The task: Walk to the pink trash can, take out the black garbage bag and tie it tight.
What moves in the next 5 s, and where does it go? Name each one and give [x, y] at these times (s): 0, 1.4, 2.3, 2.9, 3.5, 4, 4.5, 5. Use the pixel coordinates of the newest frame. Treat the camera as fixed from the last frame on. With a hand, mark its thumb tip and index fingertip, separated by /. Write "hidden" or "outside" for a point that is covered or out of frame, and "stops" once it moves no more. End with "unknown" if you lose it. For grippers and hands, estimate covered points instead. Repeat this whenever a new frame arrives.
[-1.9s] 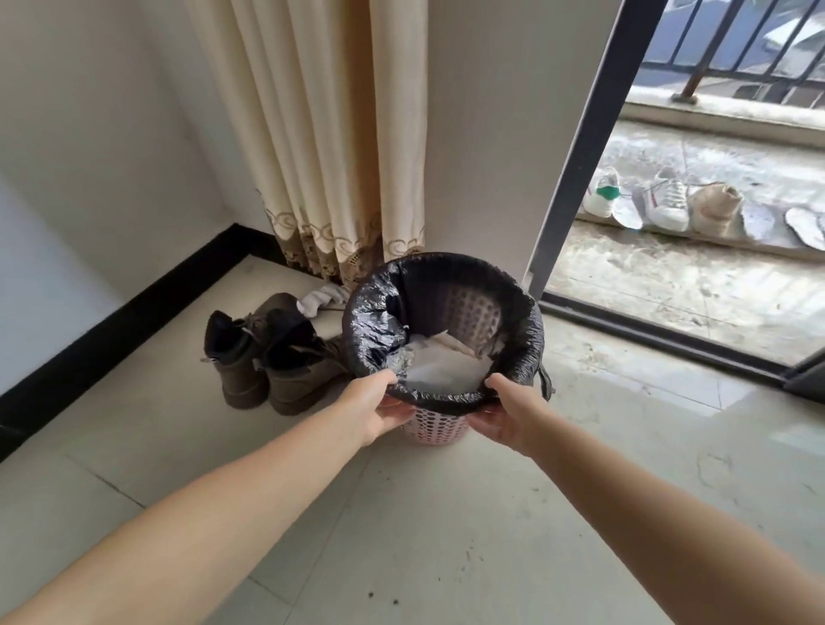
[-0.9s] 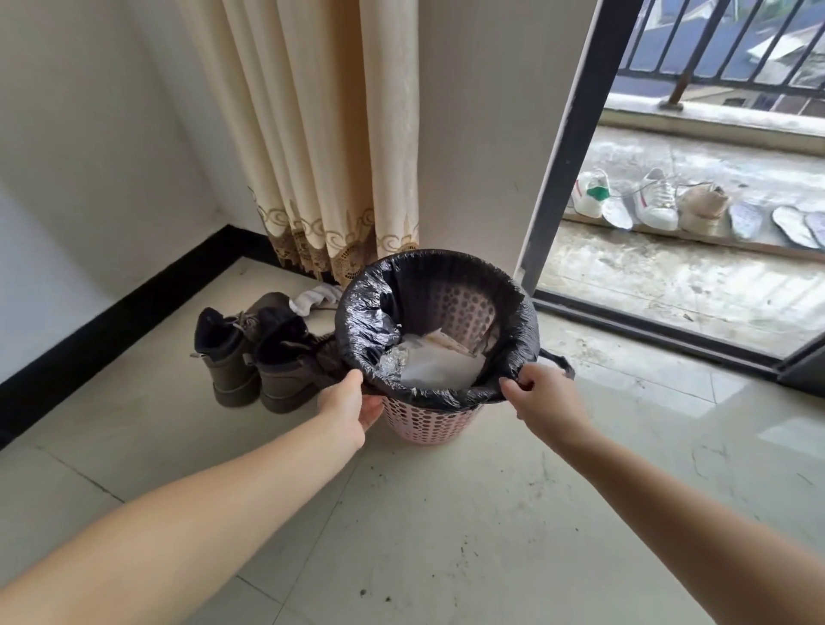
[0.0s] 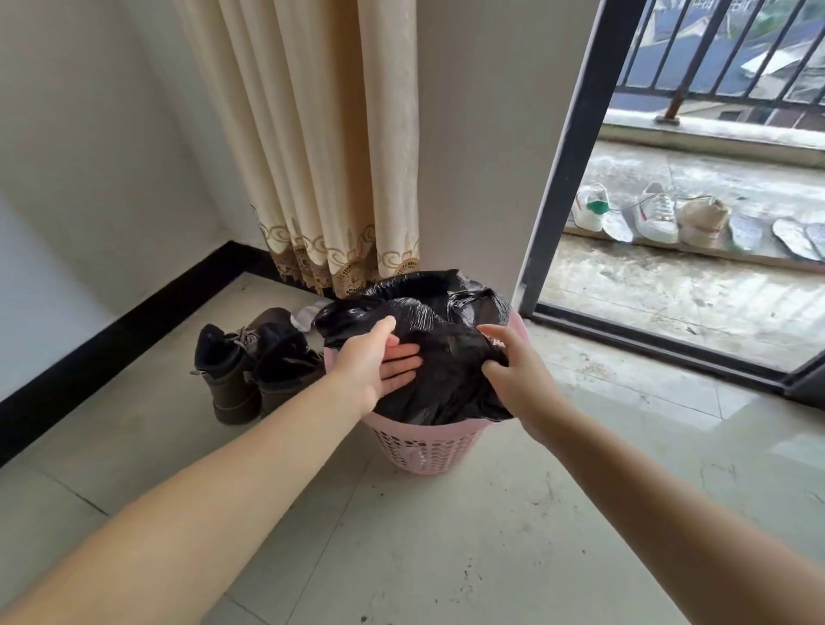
black garbage bag: [425, 350] [429, 417] [518, 240] [549, 462] [505, 493] [513, 469] [490, 437] [494, 481]
pink perforated trash can: [425, 412] [428, 430] [404, 395] [436, 339] [448, 337] stops
left hand: [397, 320]/[405, 340] [388, 363]/[384, 367] [331, 397]/[328, 393] [421, 350]/[416, 356] [514, 372]/[510, 347] [485, 372]/[496, 364] [440, 239]/[458, 216] [551, 321]/[578, 312]
right hand: [491, 368]/[474, 328] [431, 368]/[423, 345] [579, 207]/[575, 194] [588, 396]/[578, 401] [495, 410]/[487, 399] [583, 278]/[583, 301] [595, 276]/[569, 267] [459, 361]/[460, 367]

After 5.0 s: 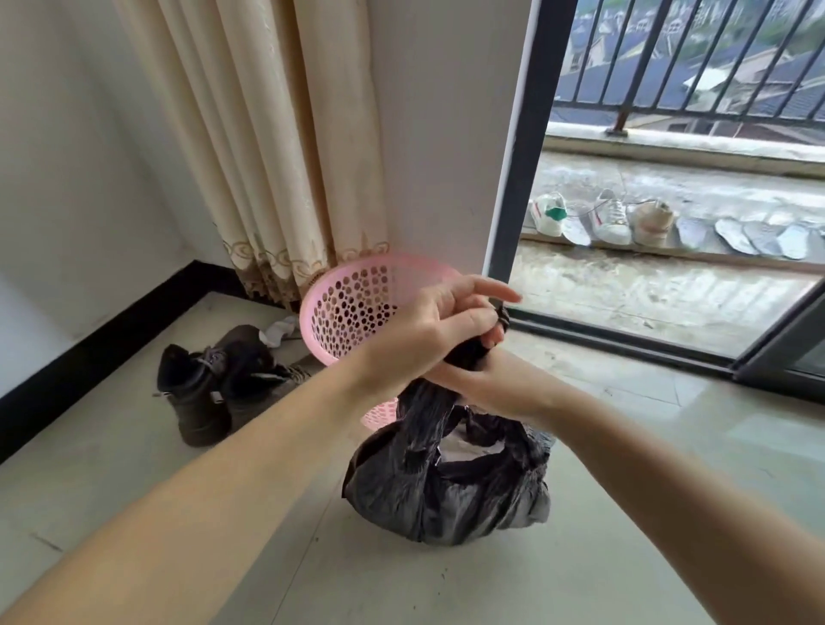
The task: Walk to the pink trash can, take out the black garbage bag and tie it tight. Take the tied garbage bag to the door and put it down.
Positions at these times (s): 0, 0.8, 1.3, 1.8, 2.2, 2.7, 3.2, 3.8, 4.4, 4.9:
black garbage bag: [447, 470] [448, 466] [454, 483] [448, 487] [446, 491] [437, 509] [431, 500] [456, 505] [455, 527] [462, 527]
left hand: [491, 313]/[515, 303] [474, 336]/[456, 303] [459, 361]/[471, 386] [445, 357]/[454, 356] [385, 395]/[370, 408] [322, 443]/[298, 455] [423, 390]/[463, 383] [456, 380]/[462, 370] [457, 418]/[448, 417] [453, 483]/[433, 486]
right hand: [410, 358]/[412, 363] [469, 322]/[449, 348] [474, 370]/[474, 354] [474, 347]/[458, 341] [524, 403]/[532, 424] [578, 441]/[588, 466] [479, 348]/[478, 371] [455, 354]/[437, 369] [469, 416]/[478, 420] [478, 491]/[482, 483]

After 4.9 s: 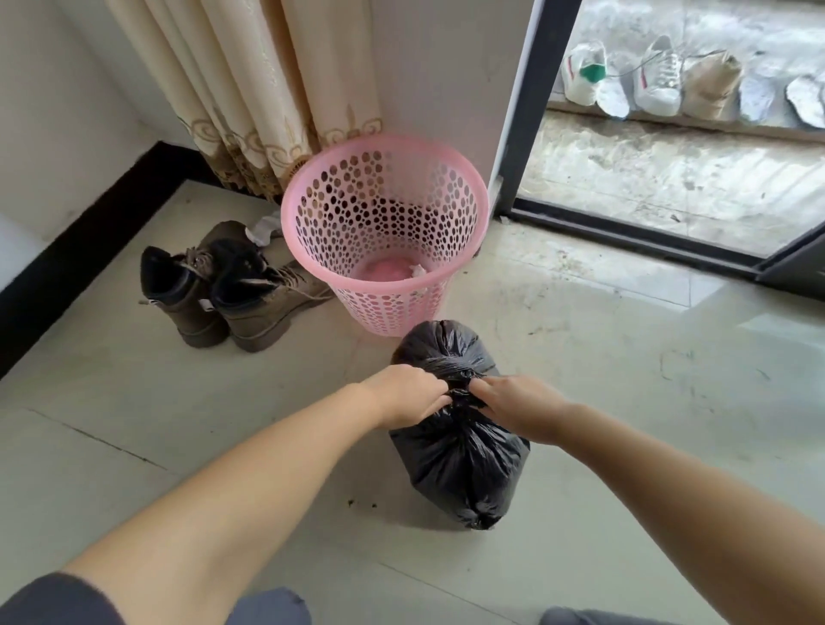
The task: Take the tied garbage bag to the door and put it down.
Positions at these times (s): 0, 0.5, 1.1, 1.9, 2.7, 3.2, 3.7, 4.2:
black garbage bag: [458, 432] [591, 395] hidden hidden hidden hidden hidden hidden
left hand: [450, 394]/[430, 394] [591, 312]/[513, 338] unknown
right hand: [474, 401]/[480, 393] [657, 347]/[649, 333] unknown

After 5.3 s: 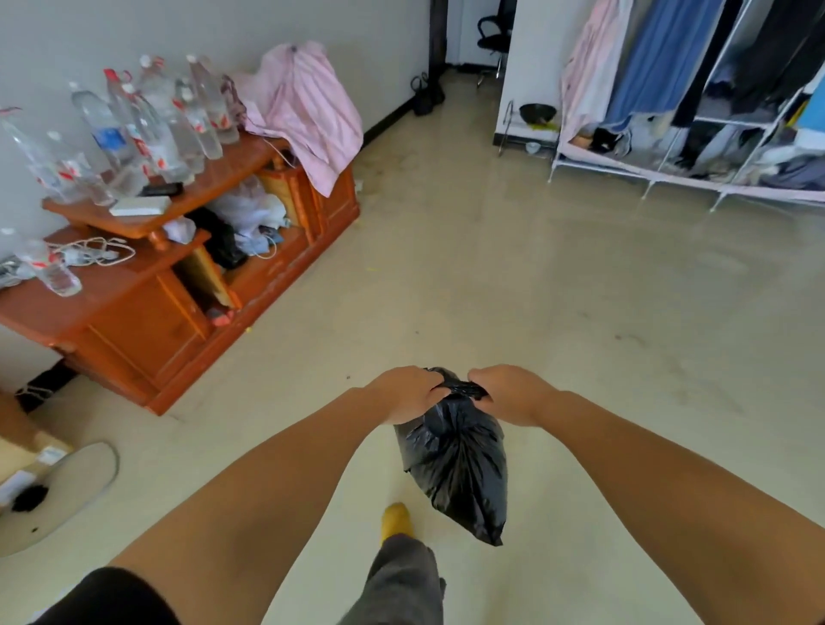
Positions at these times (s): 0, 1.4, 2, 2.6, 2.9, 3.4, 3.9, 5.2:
black garbage bag: [452, 454] [462, 121] [472, 76] [441, 53] [435, 44] [438, 32] [426, 26] [411, 88]
left hand: [447, 385]/[430, 397] [461, 98]/[456, 109] [469, 58]/[465, 66] [443, 39]/[438, 47] [435, 33]/[431, 39] [434, 23]/[431, 29] [426, 17]/[422, 23] [395, 66]/[393, 68]
right hand: [475, 395]/[480, 397] [471, 103]/[474, 98] [478, 61]/[480, 60] [449, 41]/[451, 42] [441, 34]/[442, 32] [438, 21]/[441, 26] [429, 18]/[432, 22] [410, 83]/[413, 85]

